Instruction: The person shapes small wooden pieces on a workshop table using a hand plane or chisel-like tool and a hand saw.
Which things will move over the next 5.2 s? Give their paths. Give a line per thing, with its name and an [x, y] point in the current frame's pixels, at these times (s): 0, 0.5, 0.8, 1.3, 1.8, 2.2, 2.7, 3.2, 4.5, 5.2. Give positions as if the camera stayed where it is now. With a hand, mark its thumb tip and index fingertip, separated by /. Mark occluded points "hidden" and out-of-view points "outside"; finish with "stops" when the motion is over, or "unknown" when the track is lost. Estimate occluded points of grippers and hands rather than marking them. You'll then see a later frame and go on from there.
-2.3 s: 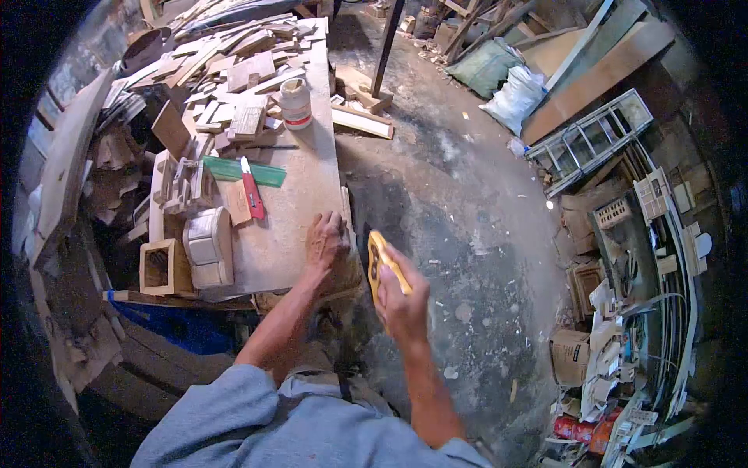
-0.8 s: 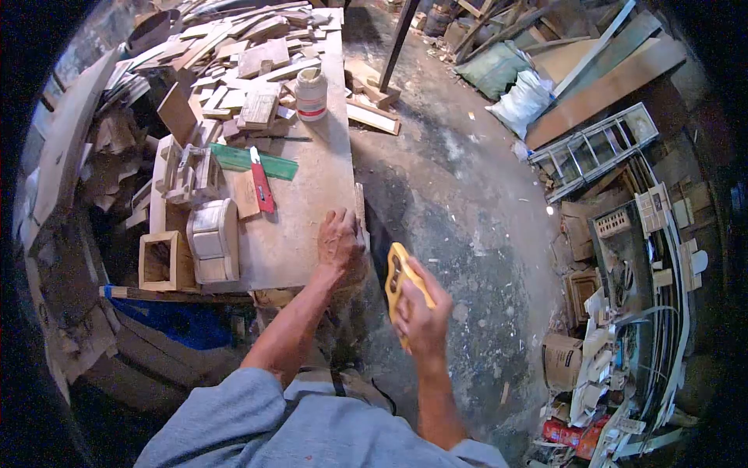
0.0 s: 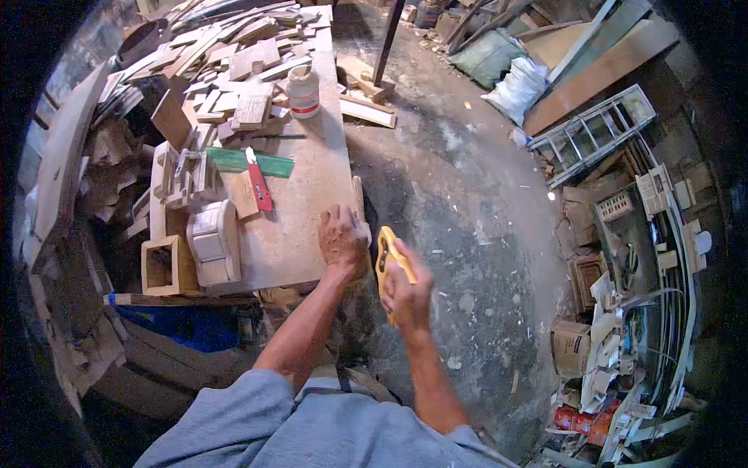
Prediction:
hand saw with yellow handle: [383, 241] [411, 258] [428, 265] [430, 285] [407, 275] [392, 267] [384, 273] [382, 263] [388, 281] [393, 266]
left hand: [356, 218]/[353, 219] [356, 216]/[352, 218] [372, 220]/[372, 205] [367, 208]/[367, 193] [370, 245]/[360, 209] [365, 237]/[361, 215] [366, 235]/[360, 216] stops
right hand: [399, 266]/[399, 243] [428, 283]/[429, 265] [442, 311]/[447, 292] [439, 333]/[446, 311] [416, 327]/[426, 305] [398, 320]/[410, 294] [389, 329]/[400, 303] [389, 314]/[400, 288] [400, 325]/[410, 297] [409, 317]/[414, 295]

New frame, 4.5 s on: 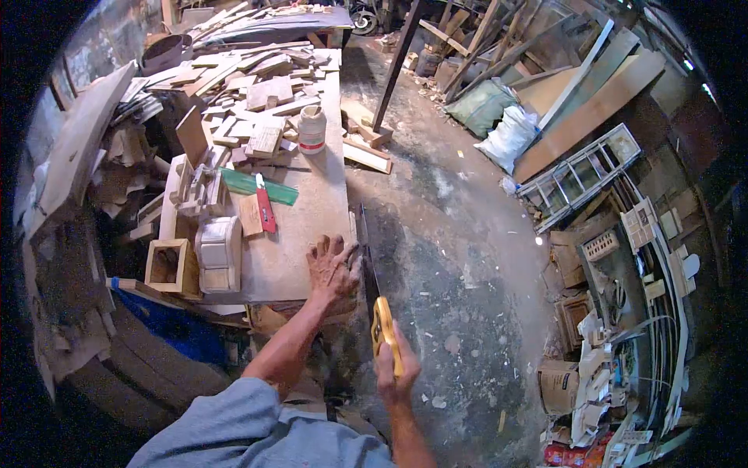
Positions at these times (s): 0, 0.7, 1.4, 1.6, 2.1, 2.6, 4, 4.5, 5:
hand saw with yellow handle: [376, 296] [381, 285] [382, 286] [384, 288] [379, 281] [378, 276] [390, 282] [380, 292] [378, 289]
right hand: [386, 336]/[396, 312] [394, 331]/[399, 313] [399, 329]/[401, 311] [402, 326]/[403, 308] [399, 323]/[400, 304] [392, 317]/[396, 301] [399, 331]/[405, 315] [392, 338]/[397, 323] [393, 334]/[397, 319]

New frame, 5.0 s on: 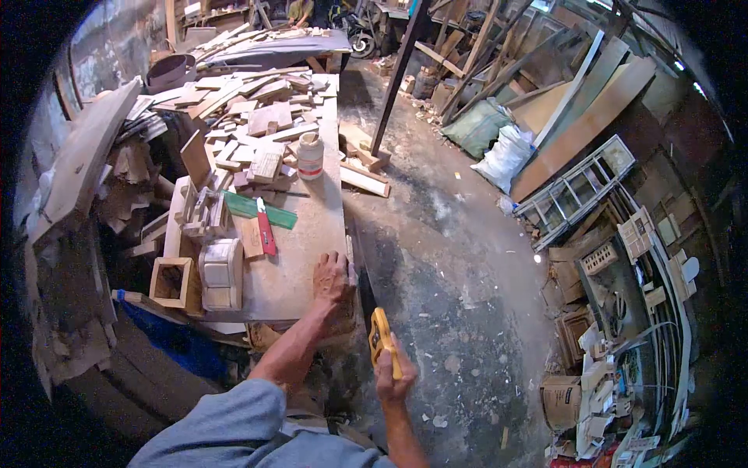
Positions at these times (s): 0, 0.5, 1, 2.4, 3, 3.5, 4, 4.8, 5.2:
hand saw with yellow handle: [373, 309] [378, 306] [366, 308] [356, 390] [340, 310] [339, 343] [355, 332] [346, 363] [347, 336]
small round wooden piece: [351, 273] [347, 278] [340, 289] [322, 300] stops
left hand: [351, 267]/[344, 263] [351, 271]/[345, 266] [340, 284]/[335, 270] [319, 292]/[316, 280] [320, 303]/[318, 283] [317, 293]/[313, 285] [311, 289]/[310, 273] [315, 287]/[312, 278] [320, 293]/[318, 281]
right hand: [388, 351]/[392, 337] [390, 351]/[399, 333] [374, 350]/[383, 333] [378, 433]/[380, 414] [351, 348]/[355, 332] [354, 386]/[357, 368] [369, 375]/[373, 357] [364, 405]/[367, 387] [361, 381]/[366, 363]

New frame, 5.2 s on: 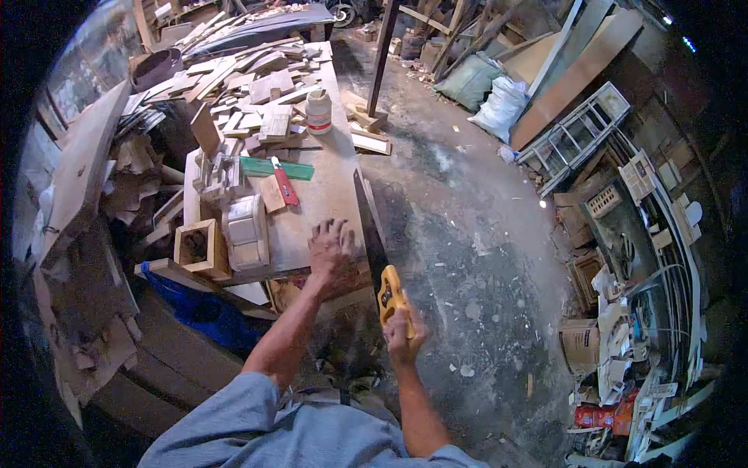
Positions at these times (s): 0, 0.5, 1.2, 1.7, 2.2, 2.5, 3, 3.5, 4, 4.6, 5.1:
hand saw with yellow handle: [381, 267] [378, 256] [383, 277] [376, 269] [366, 256] [397, 292] [373, 263] [379, 264] [365, 251] [415, 315] [418, 262]
left hand: [348, 233]/[344, 222] [348, 232]/[345, 226] [351, 238]/[340, 225] [353, 242]/[339, 227] [351, 240]/[338, 226] [339, 234]/[328, 220] [344, 234]/[341, 226] [339, 230]/[338, 215] [337, 237]/[337, 227] [334, 239]/[316, 224] [339, 248]/[328, 206]
right hand: [400, 310]/[402, 293] [398, 291]/[396, 276] [401, 321]/[402, 304] [391, 313]/[394, 295] [376, 303]/[383, 284] [410, 340]/[414, 321] [390, 306]/[389, 290] [395, 309]/[397, 292] [377, 300]/[382, 283] [431, 362]/[434, 344] [445, 303]/[442, 287]

